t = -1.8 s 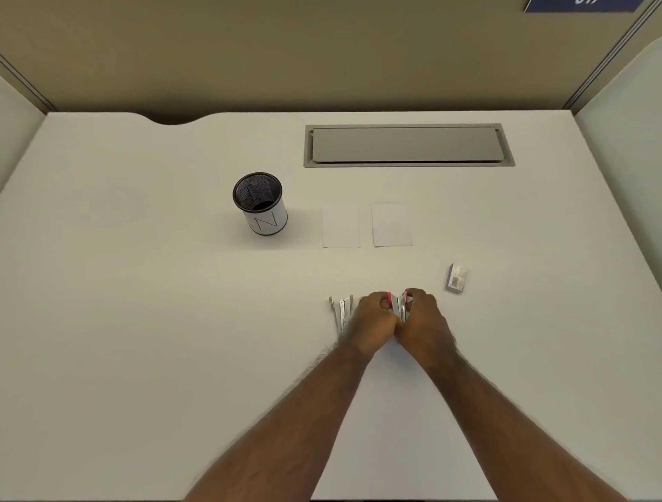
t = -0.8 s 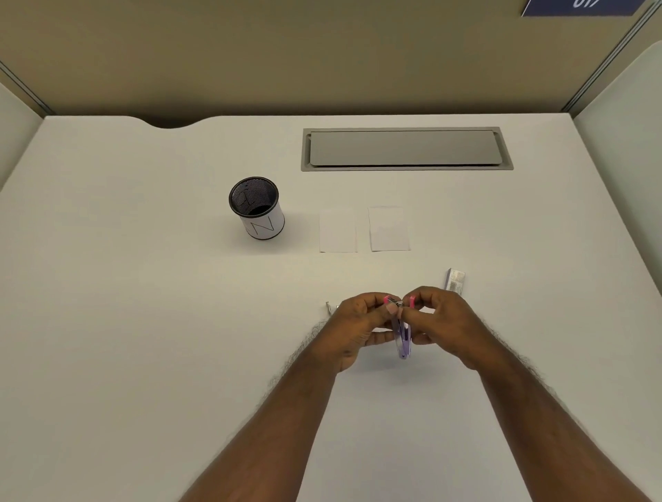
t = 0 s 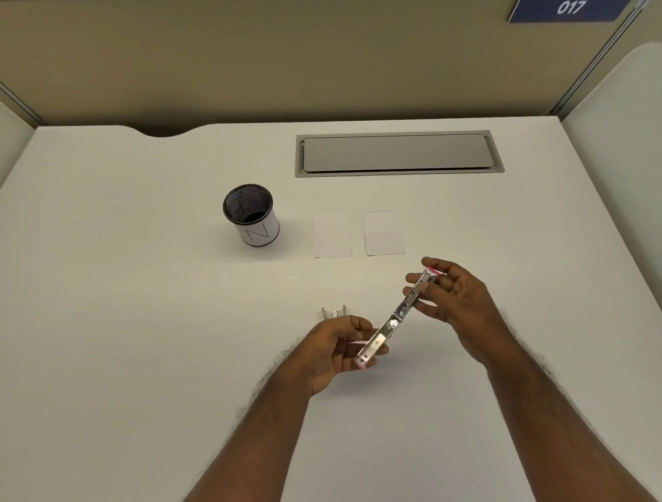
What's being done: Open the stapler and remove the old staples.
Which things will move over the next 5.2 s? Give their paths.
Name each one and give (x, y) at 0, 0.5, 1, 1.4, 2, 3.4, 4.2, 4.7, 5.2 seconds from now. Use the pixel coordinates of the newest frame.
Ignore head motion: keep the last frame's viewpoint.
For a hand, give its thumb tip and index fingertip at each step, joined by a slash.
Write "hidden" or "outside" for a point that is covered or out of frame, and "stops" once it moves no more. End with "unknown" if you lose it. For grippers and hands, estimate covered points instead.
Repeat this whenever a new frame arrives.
pink-tipped metal stapler: (397, 317) (390, 344) (386, 342) (384, 351) (383, 347) (387, 339) (387, 340) (386, 347) (386, 348)
left hand: (359, 339)/(372, 330) (385, 309)/(399, 302) (379, 307)/(393, 302) (378, 312)/(392, 310) (378, 309)/(391, 305) (381, 301)/(397, 300) (384, 300)/(399, 301) (383, 309)/(396, 309) (385, 309)/(398, 313)
right hand: (418, 284)/(419, 263) (391, 297)/(387, 275) (388, 309)/(379, 288) (387, 328)/(380, 315) (390, 330)/(390, 322) (394, 311)/(388, 317) (392, 312)/(386, 306) (392, 318)/(388, 316) (386, 331)/(393, 329)

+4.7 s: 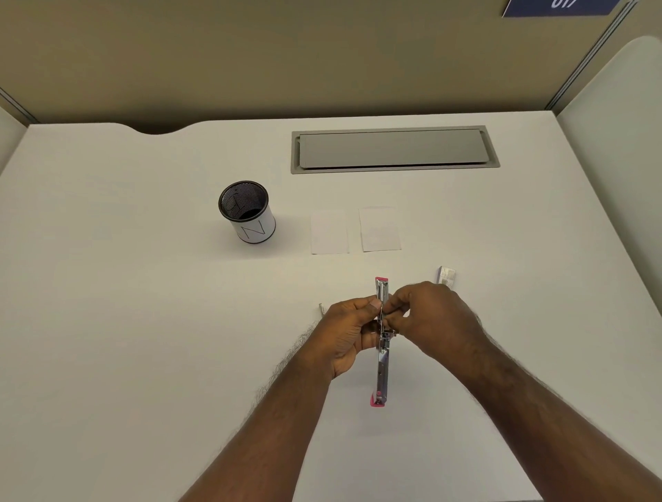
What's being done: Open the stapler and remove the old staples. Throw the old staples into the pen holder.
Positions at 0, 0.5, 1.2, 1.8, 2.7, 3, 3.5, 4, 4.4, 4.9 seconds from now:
pink-tipped metal stapler: (383, 342) (383, 343) (389, 337) (395, 331) (388, 314) stops
old staple strip: hidden hidden (400, 308) (403, 306) (381, 283) (320, 257) (241, 210) hidden hidden hidden
left hand: (379, 304)/(392, 305) (382, 304)/(395, 308) (382, 306)/(388, 316) (381, 302)/(386, 314) (313, 300)/(308, 276) (279, 302)/(264, 270) (263, 295)/(250, 271) (262, 294)/(250, 270) (267, 298)/(255, 275) (341, 319)/(330, 286)
right hand: (388, 313)/(384, 311) (382, 326)/(390, 324) (402, 311)/(398, 304) (407, 307)/(402, 300) (384, 287)/(380, 279) (323, 263)/(322, 257) (242, 210)/(242, 209) (240, 205)/(241, 207) (258, 256)/(267, 228) (374, 326)/(397, 279)

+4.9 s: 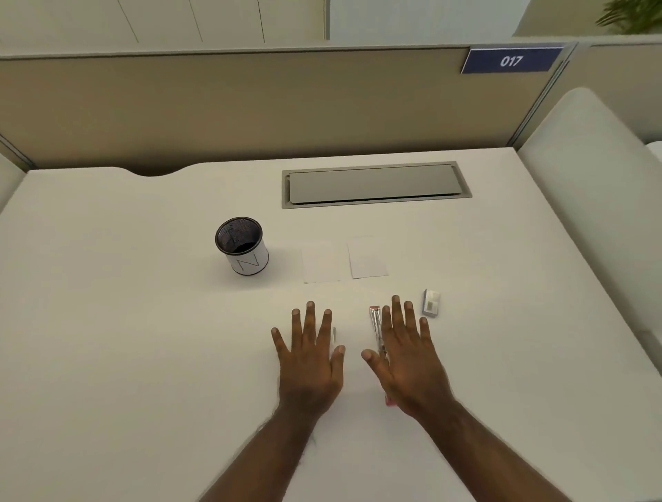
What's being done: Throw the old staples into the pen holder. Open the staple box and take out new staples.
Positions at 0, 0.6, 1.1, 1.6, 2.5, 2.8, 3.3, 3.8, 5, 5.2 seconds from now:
left hand: (337, 345)/(326, 313) (438, 347)/(431, 313) (421, 323)/(431, 306) (433, 298)/(440, 292) (423, 300)/(432, 292) (420, 296)/(429, 289) (423, 296)/(428, 291) (427, 300)/(434, 298) (436, 305)/(436, 300) (433, 305)/(434, 300)
right hand: (369, 350)/(388, 304) (441, 332)/(453, 304) (437, 314)/(434, 302) (446, 322)/(442, 287) (449, 330)/(448, 321) (451, 330)/(455, 321) (454, 317)/(450, 314) (456, 324)/(459, 334) (452, 325)/(457, 338) (455, 328)/(463, 338)

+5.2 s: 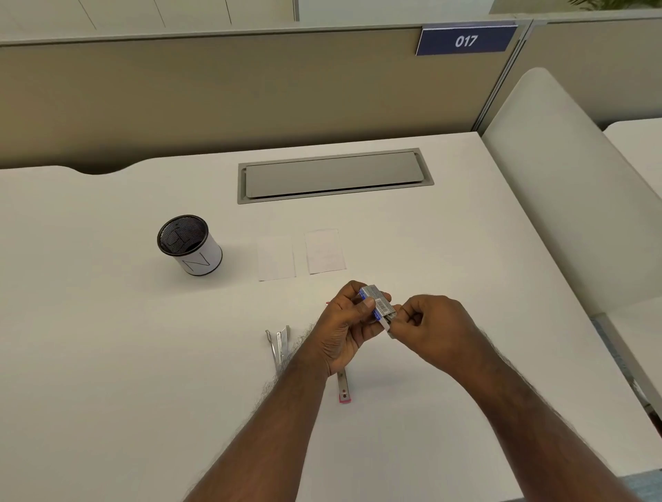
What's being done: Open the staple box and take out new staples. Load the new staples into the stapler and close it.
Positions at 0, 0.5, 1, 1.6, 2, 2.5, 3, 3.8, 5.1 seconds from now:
pink-tipped metal stapler: (342, 381) (342, 381) (342, 381) (342, 381) (342, 381) (342, 381) (342, 381) (323, 352) (332, 351)
small staple box: (379, 304) (373, 303) (369, 300) (383, 305) (390, 313) (387, 323) (399, 304) (394, 300) (394, 300)
new staple strip: hidden (396, 320) (404, 317) hidden hidden hidden hidden (342, 342) (368, 317)
left hand: (373, 299)/(374, 293) (369, 296)/(372, 291) (362, 290)/(365, 284) (376, 296)/(382, 280) (388, 309)/(395, 295) (381, 325)/(381, 304) (332, 322)/(311, 293) (319, 337)/(330, 341) (347, 326)/(349, 316)
right hand: (394, 322)/(402, 332) (399, 327)/(406, 329) (408, 322)/(402, 317) (397, 325)/(390, 320) (398, 324)/(393, 299) (393, 338)/(385, 306) (408, 312)/(404, 301) (343, 341)/(339, 339) (371, 319)/(364, 311)

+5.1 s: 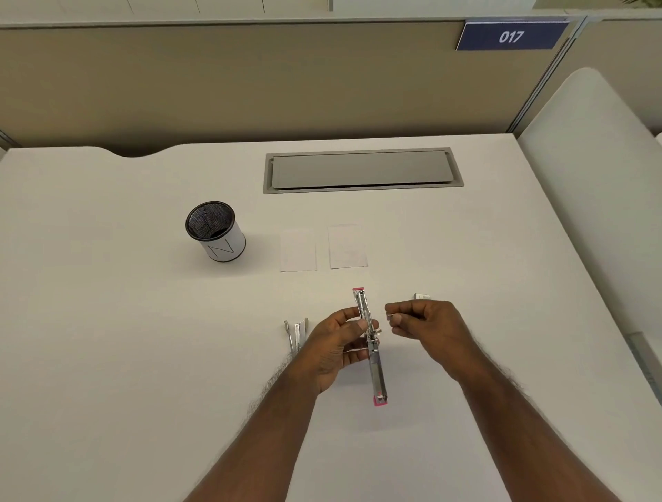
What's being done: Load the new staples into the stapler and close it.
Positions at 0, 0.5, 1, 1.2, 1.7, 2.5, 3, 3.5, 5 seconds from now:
pink-tipped metal stapler: (371, 347) (376, 349) (379, 351) (379, 352) (382, 349) (388, 357) (389, 361) (383, 352) (374, 332)
left hand: (368, 323)/(369, 314) (376, 323)/(376, 313) (376, 325)/(379, 314) (377, 326)/(380, 315) (379, 323)/(384, 312) (387, 331)/(391, 319) (387, 335)/(392, 323) (379, 326)/(385, 315) (364, 318)/(366, 307)
right hand: (393, 318)/(387, 309) (381, 318)/(377, 317) (380, 320)/(371, 321) (380, 321)/(370, 322) (389, 313)/(376, 312) (385, 321)/(387, 293) (383, 309)/(379, 300) (389, 336)/(390, 332) (401, 350)/(402, 336)

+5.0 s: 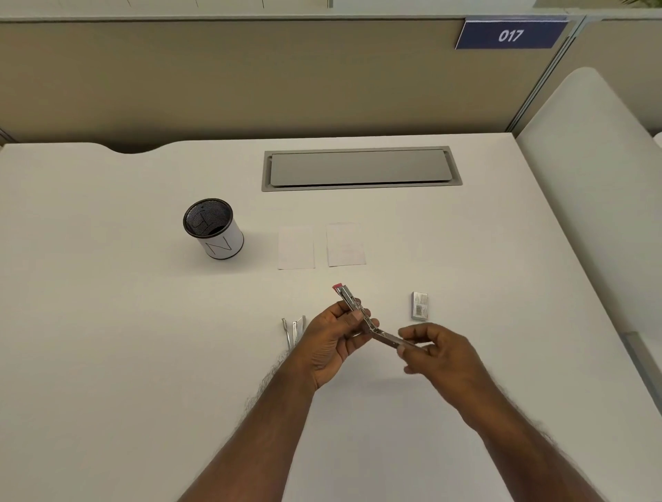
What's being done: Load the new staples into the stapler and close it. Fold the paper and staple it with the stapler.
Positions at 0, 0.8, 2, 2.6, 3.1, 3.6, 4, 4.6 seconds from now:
pink-tipped metal stapler: (371, 330) (376, 338) (364, 334) (364, 349) stops
small white paper sheet: (345, 244) (345, 244) (345, 244) (345, 244) (339, 239) (337, 245) (325, 236) (316, 285)
left hand: (362, 316)/(364, 305) (373, 347)/(367, 336) (343, 312)/(337, 281) (279, 298)/(265, 284) (275, 312)/(263, 292) (275, 313)/(264, 294) (268, 293)/(259, 269) (320, 291)/(307, 265)
right hand: (398, 348)/(400, 334) (383, 330)/(368, 330) (354, 333)/(366, 335) (343, 286)/(350, 270) (329, 259)/(342, 248) (334, 270)/(341, 267) (351, 243)/(349, 253) (348, 289)/(354, 267)

